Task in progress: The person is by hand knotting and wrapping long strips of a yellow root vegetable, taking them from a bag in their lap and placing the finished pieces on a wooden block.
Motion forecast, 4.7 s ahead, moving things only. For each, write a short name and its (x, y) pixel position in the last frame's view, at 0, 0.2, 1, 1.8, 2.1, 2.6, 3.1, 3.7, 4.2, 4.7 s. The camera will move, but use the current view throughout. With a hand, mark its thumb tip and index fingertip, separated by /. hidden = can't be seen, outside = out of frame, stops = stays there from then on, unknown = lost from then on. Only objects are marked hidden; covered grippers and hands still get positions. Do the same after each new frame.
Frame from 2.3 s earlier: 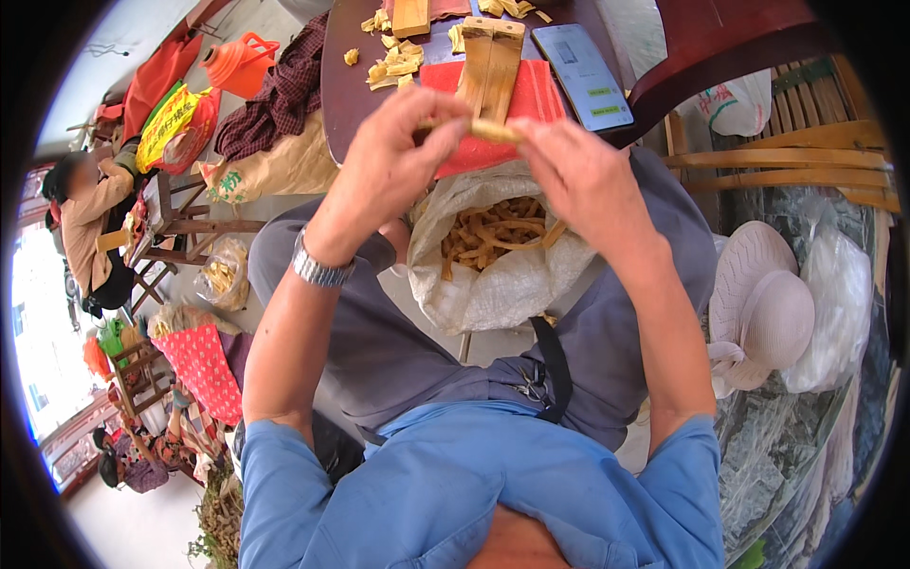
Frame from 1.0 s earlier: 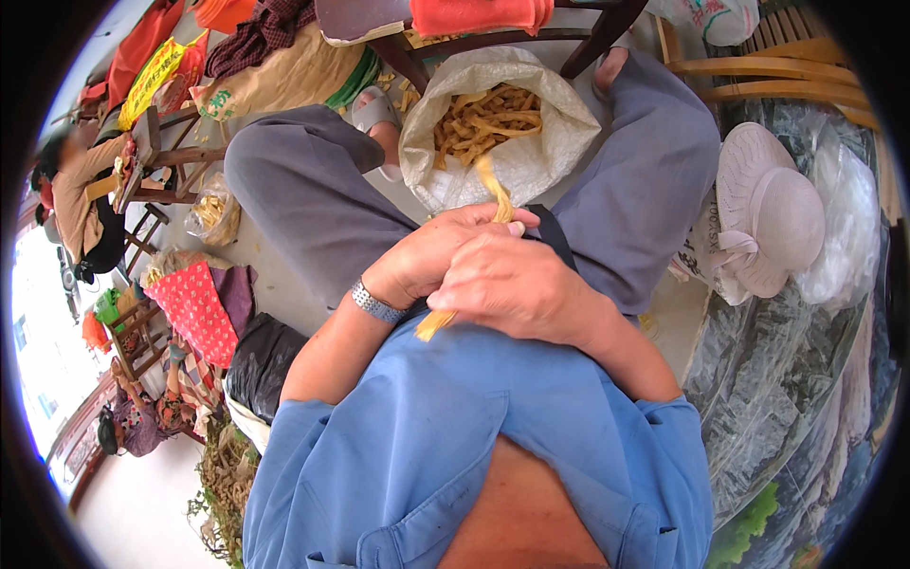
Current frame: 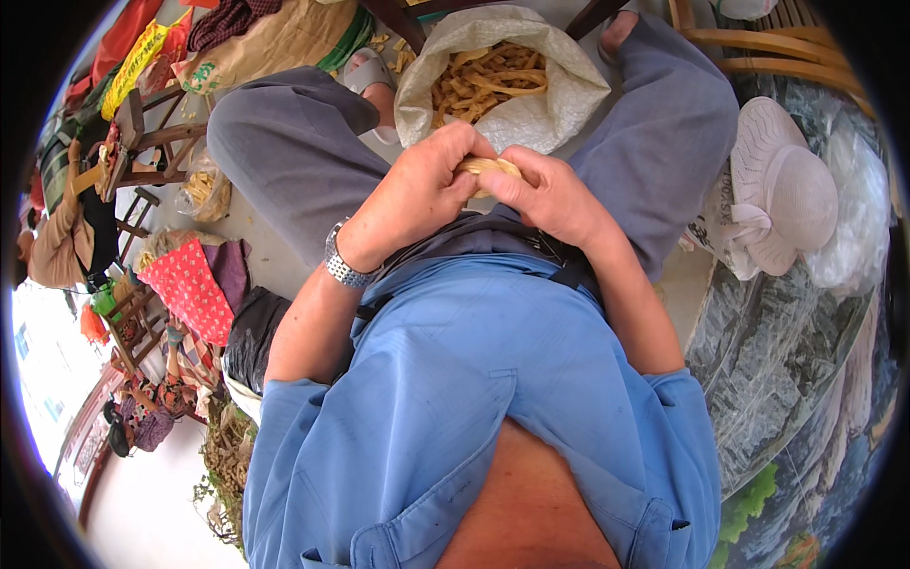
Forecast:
bundle of yellow root strips: (489, 168) (500, 147) (506, 149) (505, 176) (501, 139) (544, 136) (484, 173) (492, 174) (492, 187) (496, 174)
left hand: (474, 178)/(490, 150) (481, 154)/(495, 117) (461, 134)/(462, 144) (472, 171)/(447, 208) (445, 122)/(443, 164) (545, 174)/(557, 183) (485, 143)/(505, 131) (516, 187)/(533, 190) (471, 189)/(480, 174) (481, 177)/(496, 157)
right hand: (486, 175)/(493, 179) (494, 157)/(508, 148) (540, 119)/(513, 144) (528, 172)/(526, 168) (525, 147)/(527, 149) (528, 51)/(517, 76) (524, 185)/(505, 153) (487, 200)/(490, 178) (506, 169)/(503, 186) (493, 182)/(498, 199)

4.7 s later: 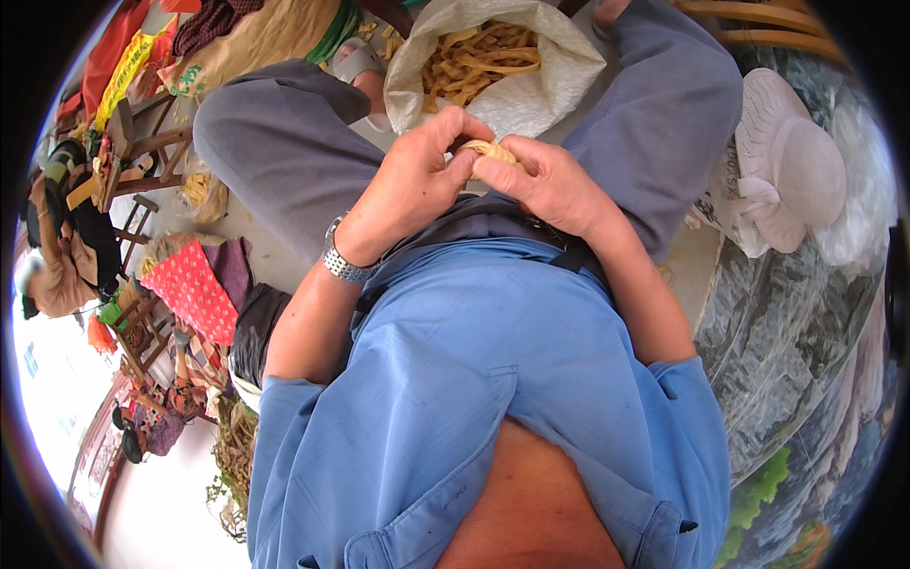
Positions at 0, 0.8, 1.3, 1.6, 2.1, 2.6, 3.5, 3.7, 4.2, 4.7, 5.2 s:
bundle of yellow root strips: (488, 152) (502, 138) (497, 157) (489, 161) (496, 114) (484, 124) (511, 188) (499, 143) (432, 30) (432, 37) (443, 88)
left hand: (472, 156)/(487, 134) (500, 139)/(484, 145) (445, 127)/(446, 149) (459, 141)/(461, 189) (447, 115)/(434, 175) (411, 78)/(432, 81) (479, 210)/(467, 202) (485, 160)/(487, 142) (278, 32)/(287, 27) (434, 88)/(454, 64) (437, 85)/(461, 75)
right hand: (485, 160)/(492, 178) (517, 127)/(507, 148) (528, 159)/(534, 163) (514, 176)/(526, 165) (532, 121)/(560, 109) (498, 150)/(526, 138) (509, 186)/(527, 175) (503, 154)/(521, 141) (532, 93)/(527, 113) (464, 110)/(422, 51) (455, 103)/(462, 54)

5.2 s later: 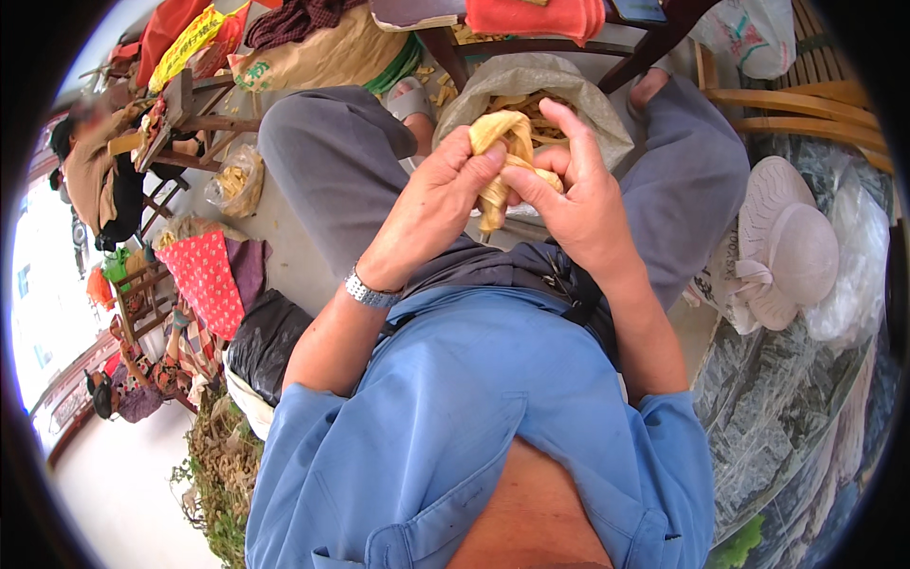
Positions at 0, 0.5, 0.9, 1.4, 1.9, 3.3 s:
bundle of yellow root strips: (505, 156) (531, 171) (544, 192) (539, 180) (546, 190) (547, 237)
left hand: (503, 155)/(520, 148) (509, 183)/(518, 163) (521, 193)/(521, 171) (539, 197)/(517, 176) (541, 227)/(535, 198) (513, 231)/(505, 245)
right hand: (512, 172)/(524, 130) (536, 194)/(531, 164) (539, 201)/(551, 184) (543, 192)/(552, 193) (545, 187)/(540, 191) (564, 258)/(552, 197)

